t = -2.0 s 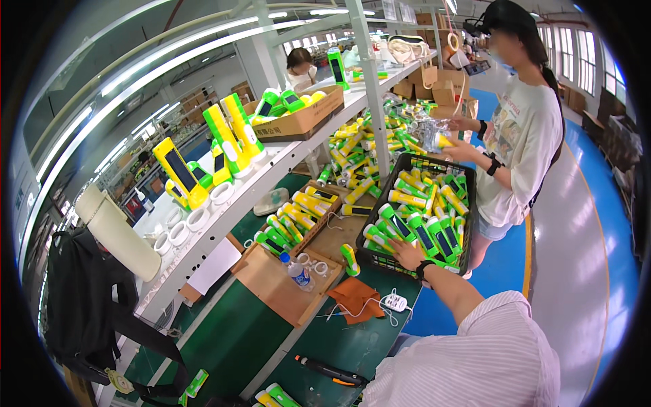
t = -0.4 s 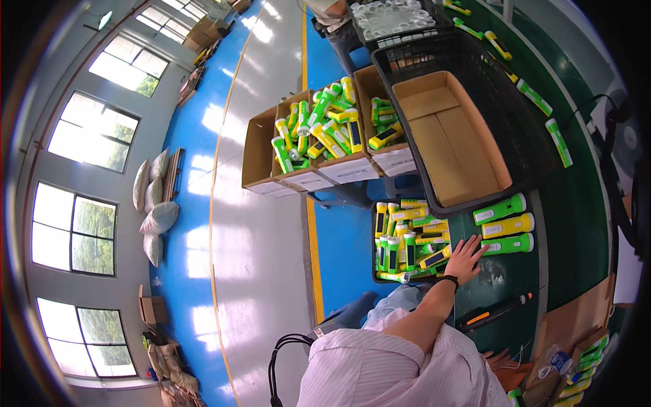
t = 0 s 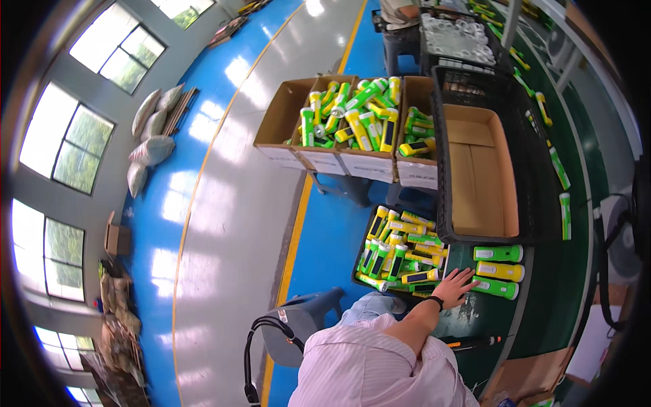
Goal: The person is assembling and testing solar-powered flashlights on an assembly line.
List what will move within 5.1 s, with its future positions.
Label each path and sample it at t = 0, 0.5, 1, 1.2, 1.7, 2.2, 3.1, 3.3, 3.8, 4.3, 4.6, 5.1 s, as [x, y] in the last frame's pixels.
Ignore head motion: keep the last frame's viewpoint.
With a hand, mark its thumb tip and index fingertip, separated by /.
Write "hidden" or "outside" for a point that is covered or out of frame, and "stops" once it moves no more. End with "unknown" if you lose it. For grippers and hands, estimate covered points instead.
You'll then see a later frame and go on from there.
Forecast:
left hand: [463, 298]/[479, 280] [465, 297]/[481, 279] [457, 294]/[471, 279] [455, 292]/[468, 277] [453, 287]/[465, 270] [452, 296]/[475, 272] [107, 262]/[103, 291] [128, 310]/[109, 352] unknown

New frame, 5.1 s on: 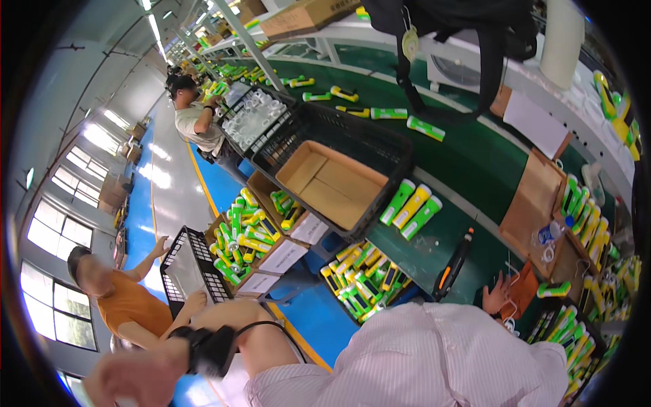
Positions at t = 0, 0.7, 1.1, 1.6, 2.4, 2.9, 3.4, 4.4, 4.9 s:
green and yellow solar flashlight: [426, 128] [426, 128] [426, 139] [443, 225] [485, 273] [475, 273] [461, 253] [464, 262] [475, 259]
white charging cable: [512, 285] [512, 285] [512, 285] [512, 285] [512, 285] [512, 285] [512, 285] hidden [505, 302]
left hand: [131, 368]/[133, 361] outside outside [431, 246]/[431, 243] [485, 264]/[482, 267] [479, 261]/[477, 266] [466, 239]/[466, 240] [463, 265]/[465, 264] [471, 280]/[472, 250]
right hand: [482, 289]/[496, 271] [437, 150]/[440, 133] [437, 151]/[441, 143] [463, 242]/[466, 224] [454, 299]/[475, 282] [451, 300]/[465, 289] [446, 309]/[453, 309] [501, 268]/[502, 264] [481, 263]/[483, 261]

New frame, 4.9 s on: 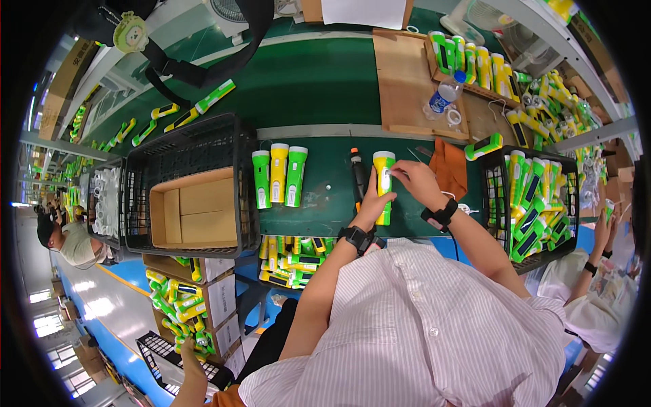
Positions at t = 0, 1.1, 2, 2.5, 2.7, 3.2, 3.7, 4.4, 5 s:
green and yellow solar flashlight: [384, 187] [343, 175] [345, 174] [392, 223] [405, 197] [537, 187] hidden hidden hidden
green and yellow solar flashlight: [215, 97] [215, 97] [215, 97] [215, 97] [215, 97] [215, 97] [215, 97] [215, 97] [337, 134]
white charging cable: [448, 194] hidden [427, 179] stops
left hand: [395, 195]/[374, 163] [328, 167]/[350, 156] [338, 174]/[341, 161] [391, 224]/[390, 194] [402, 227]/[400, 198] [243, 216]/[228, 211] [249, 215]/[237, 216] [249, 223]/[252, 228] [251, 216]/[252, 219]
right hand: [393, 175]/[394, 171] [405, 169]/[405, 167] [375, 193]/[360, 189] [373, 215]/[377, 194] [394, 192]/[399, 177] [521, 193]/[536, 198] [519, 181]/[530, 175] [229, 103]/[233, 99] [356, 147]/[351, 131]

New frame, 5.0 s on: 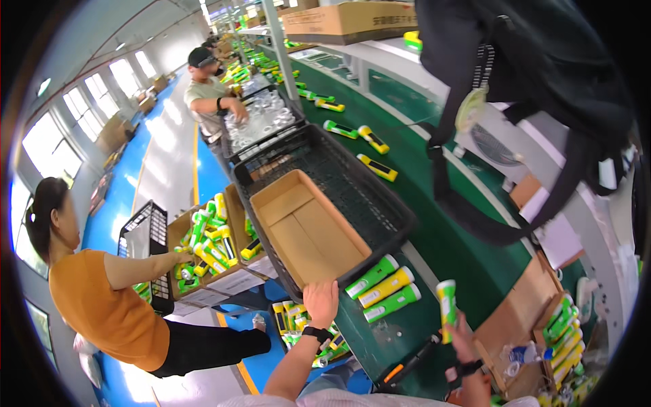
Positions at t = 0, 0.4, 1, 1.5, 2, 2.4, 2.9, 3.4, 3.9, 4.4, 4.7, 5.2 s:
green and yellow solar flashlight: [448, 308] [436, 357] [433, 392] [424, 398] [420, 396] [420, 395] [422, 391] [424, 398] [430, 401] [414, 395] [420, 392] [429, 395]
white charging cable: [456, 392] [456, 392] [456, 392] [456, 392] [456, 392] [456, 392] [456, 392] [456, 392] [456, 392] [456, 392] [453, 401] outside
left hand: [337, 288]/[334, 290] [443, 341]/[443, 340] [446, 371]/[443, 372] [436, 380]/[434, 380] [431, 376]/[430, 375] [433, 377]/[432, 373] [436, 364]/[437, 364] [439, 371]/[441, 364] [440, 383]/[442, 374] [424, 377]/[422, 380] [430, 372]/[428, 376] [440, 375]/[437, 379]
right hand: [445, 327]/[453, 312] [411, 379]/[439, 360] [393, 405]/[421, 396] outside/[418, 401] outside/[414, 398] outside/[412, 400] outside outside [420, 397]/[428, 402] [450, 372]/[460, 360] [454, 370]/[456, 370] [438, 391]/[439, 390]

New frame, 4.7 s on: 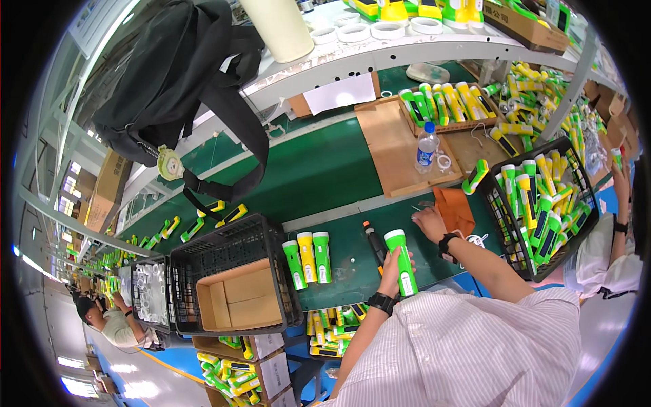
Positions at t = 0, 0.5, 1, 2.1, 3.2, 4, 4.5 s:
green and yellow solar flashlight: [402, 263] [411, 255] [412, 247] [403, 257] [354, 249] [369, 252] [393, 258]
white charging cable: [440, 237] [454, 238] [450, 238] [458, 240] [437, 226] stops
left hand: [396, 247]/[404, 248] [406, 238]/[412, 240] [413, 244]/[406, 229] [413, 259]/[393, 240] [339, 243]/[355, 234] [354, 250]/[361, 242] [413, 274]/[392, 249]
right hand: [416, 222]/[417, 220] [420, 244]/[421, 242] [420, 236]/[416, 230] [418, 244]/[415, 242] [388, 278]/[393, 255] [390, 278]/[404, 259] [395, 275]/[395, 253]

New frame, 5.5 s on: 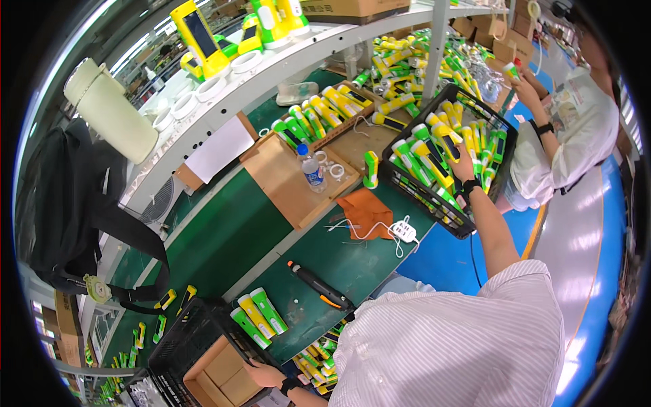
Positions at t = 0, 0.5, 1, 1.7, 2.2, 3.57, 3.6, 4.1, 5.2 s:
green and yellow solar flashlight: [186, 299] [186, 299] [186, 299] [238, 278] [302, 282] [320, 288] [319, 289] [326, 289] [319, 282]
left hand: [249, 360]/[241, 362] [261, 368]/[259, 372] [273, 365]/[273, 373] [268, 364]/[266, 372] [303, 274]/[306, 268] [311, 268]/[314, 267] [310, 269]/[313, 267] [328, 267]/[324, 267] [329, 276]/[311, 266]
right hand: [448, 159]/[455, 144] [376, 137]/[369, 126] [213, 289]/[199, 287] [256, 270]/[252, 265] [325, 279]/[324, 278] [380, 304]/[376, 302] [381, 304]/[376, 301] [344, 278]/[352, 268] [329, 260]/[326, 257]

